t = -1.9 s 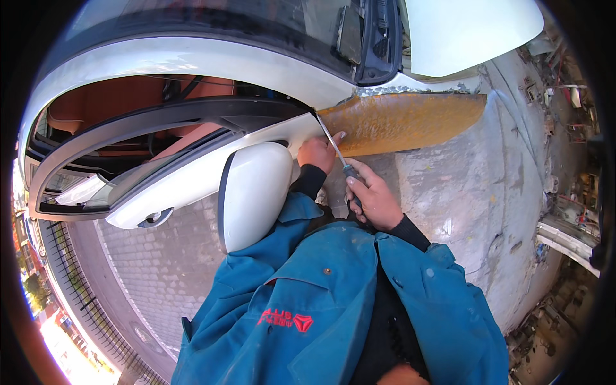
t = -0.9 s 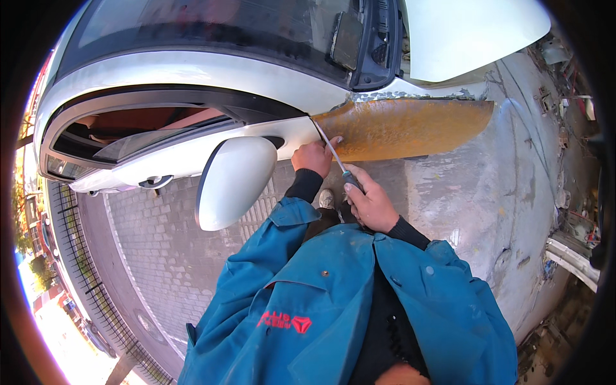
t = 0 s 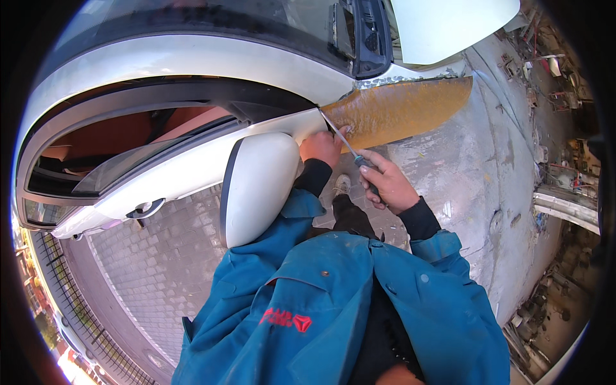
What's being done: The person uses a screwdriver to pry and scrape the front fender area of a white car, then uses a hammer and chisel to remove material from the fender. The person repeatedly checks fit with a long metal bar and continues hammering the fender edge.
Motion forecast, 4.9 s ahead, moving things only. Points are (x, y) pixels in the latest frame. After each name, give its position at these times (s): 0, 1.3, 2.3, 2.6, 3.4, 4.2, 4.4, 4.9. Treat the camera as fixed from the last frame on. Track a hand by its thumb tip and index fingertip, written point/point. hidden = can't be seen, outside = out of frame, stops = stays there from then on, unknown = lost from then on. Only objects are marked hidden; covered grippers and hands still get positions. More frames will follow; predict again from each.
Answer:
white car door with side mirror: (178, 171) (179, 172) (198, 188) (187, 158) (168, 170) stops
left hand: (347, 130)/(329, 146) (141, 205)/(153, 202) (155, 245)/(161, 245) (134, 202)/(145, 203) (165, 212)/(177, 206) (261, 193)/(263, 188) (309, 191)/(299, 166) (367, 206)/(351, 155)
right hand: (364, 170)/(354, 155) (371, 163)/(366, 149) (366, 161)/(362, 146) (363, 163)/(360, 147) (371, 155)/(366, 140) (364, 162)/(357, 148) (361, 165)/(351, 148) (435, 120)/(429, 115)

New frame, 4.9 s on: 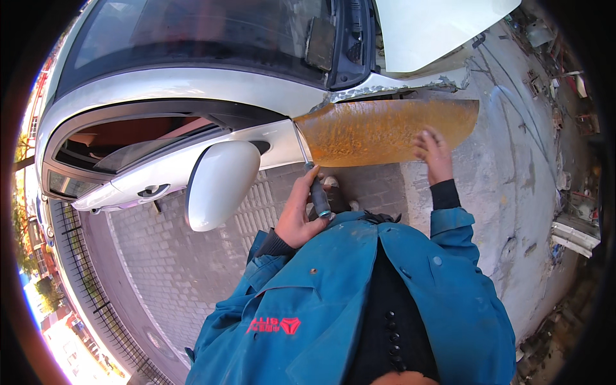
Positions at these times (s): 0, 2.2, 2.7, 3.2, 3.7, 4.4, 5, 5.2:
screwdriver with dark green handle: (309, 166) (300, 166) stops
left hand: (329, 216)/(316, 166) (317, 185)/(296, 169) (316, 185)/(298, 168) (310, 182)/(291, 167) stops
right hand: (426, 134)/(423, 128) (473, 100)/(467, 105) (471, 98)/(464, 104) (468, 96)/(461, 104) (469, 94)/(462, 101) (468, 94)/(463, 99) (469, 90)/(464, 101) (467, 89)/(463, 100)

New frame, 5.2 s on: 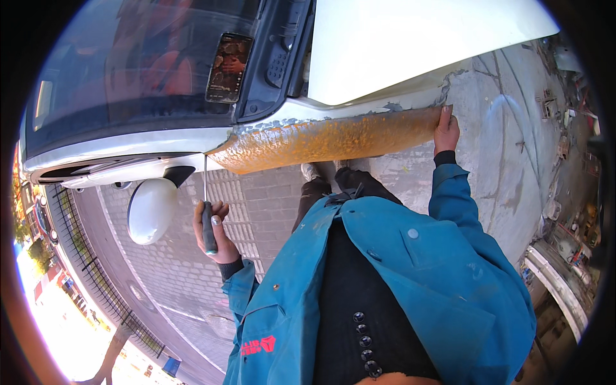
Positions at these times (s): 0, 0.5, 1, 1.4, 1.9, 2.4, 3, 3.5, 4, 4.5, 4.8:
screwdriver with dark green handle: (206, 201) (207, 202) (212, 199) (213, 197) (211, 196) (206, 195) (202, 195) (193, 193) (184, 192) (193, 197) (192, 196)
rusty orange fender panel: (329, 139) (327, 140) (329, 135) (329, 134) (325, 140) (327, 140) (330, 139) (346, 139) (351, 143) stops
left hand: (213, 218)/(201, 203) (214, 217)/(201, 203) (226, 208)/(207, 197) (228, 203)/(208, 190) (228, 198)/(205, 187) (220, 199)/(202, 186) (202, 201)/(196, 188) (187, 200)/(186, 185) (178, 197)/(179, 183) (193, 205)/(183, 193) (188, 219)/(181, 206)
right hand: (445, 107)/(439, 116) (446, 110)/(439, 117) (446, 105)/(454, 109) (446, 104)/(448, 110) (385, 120)/(432, 111) (377, 120)/(431, 109) (373, 119)/(429, 109) (364, 118)/(423, 106) stops

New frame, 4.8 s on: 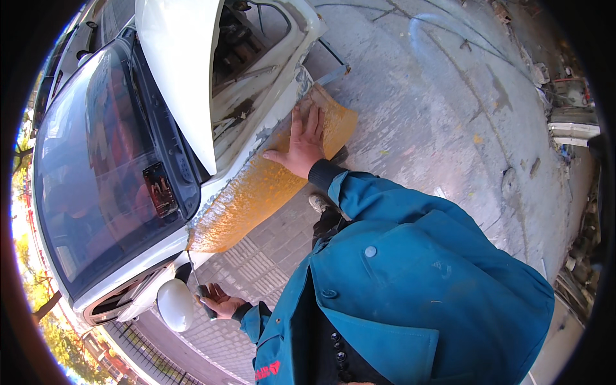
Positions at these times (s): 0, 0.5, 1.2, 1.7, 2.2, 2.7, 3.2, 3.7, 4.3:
rusty orange fender panel: (266, 181) (267, 181) (268, 180) (271, 181) (273, 180) (276, 178) (278, 178) (283, 179) (282, 177)
left hand: (201, 300)/(196, 293) (201, 306)/(198, 302) (193, 308)/(191, 299) (189, 312)/(189, 300) (187, 312)/(187, 300) (186, 310)/(186, 299) (183, 306)/(185, 297) (189, 303)/(190, 298) (187, 301)/(187, 299)

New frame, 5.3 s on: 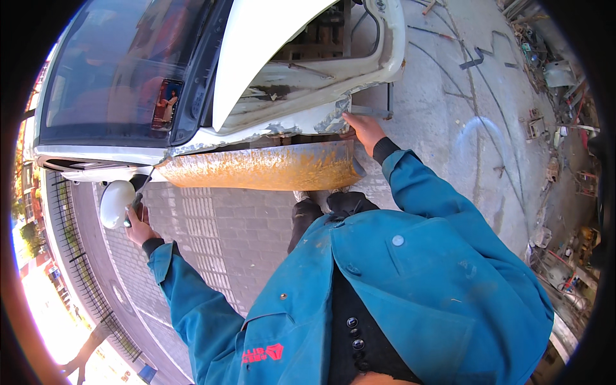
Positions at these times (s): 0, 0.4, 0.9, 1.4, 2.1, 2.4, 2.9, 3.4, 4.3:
screwdriver with dark green handle: (139, 193) (138, 196) (140, 201) (153, 200) (173, 200) (179, 201) (234, 196) (334, 191) (406, 266)
rusty orange fender panel: (265, 167) (263, 169) (254, 172) (254, 172) (254, 172) (270, 202) (278, 204) (324, 181) (360, 203)
left hand: (127, 207)/(129, 205) (130, 205)/(131, 202) (131, 215)/(134, 212) (140, 220)/(143, 211) (163, 220)/(170, 206) (170, 215)/(178, 204) (219, 210)/(219, 199) (294, 218)/(313, 199) (286, 121)/(272, 95)
right hand: (345, 113)/(338, 119) (346, 110)/(341, 117) (383, 116)/(373, 120) (394, 179)/(387, 184) (381, 196)/(376, 199) (376, 197)/(371, 199) (333, 196)/(326, 199) (332, 194)/(321, 194) (418, 265)/(419, 264)

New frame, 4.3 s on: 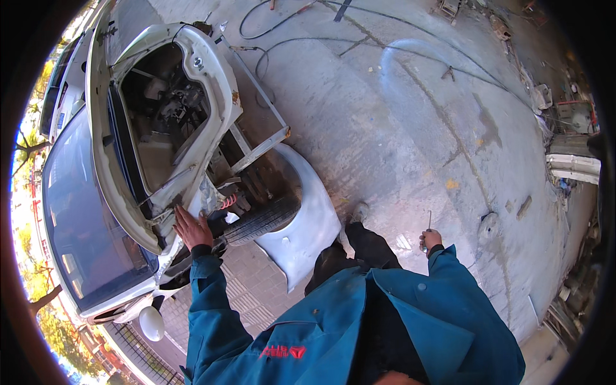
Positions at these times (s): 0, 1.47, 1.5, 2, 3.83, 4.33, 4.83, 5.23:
screwdriver with dark green handle: (428, 231) (325, 53) (317, 50) (236, 35) outside stops
wooden-handled hammer: (272, 4) (272, 4) (272, 4) (272, 4) (272, 4) (279, 2) outside outside
flat metal chisel: hidden (206, 33) (206, 33) (206, 33) (209, 41) (211, 41) (194, 39) outside
left hand: (200, 213)/(177, 205) (275, 16)/(278, 24) (272, 9)/(278, 17) outside/(235, 2) (213, 42)/(212, 43) (215, 41)/(215, 42) (196, 42)/(194, 42) (194, 0)/(191, 1)
right hand: (422, 232)/(423, 230) (307, 11)/(310, 17) (295, 6)/(297, 12) outside outside/(294, 3) (289, 7)/(294, 9) outside outside

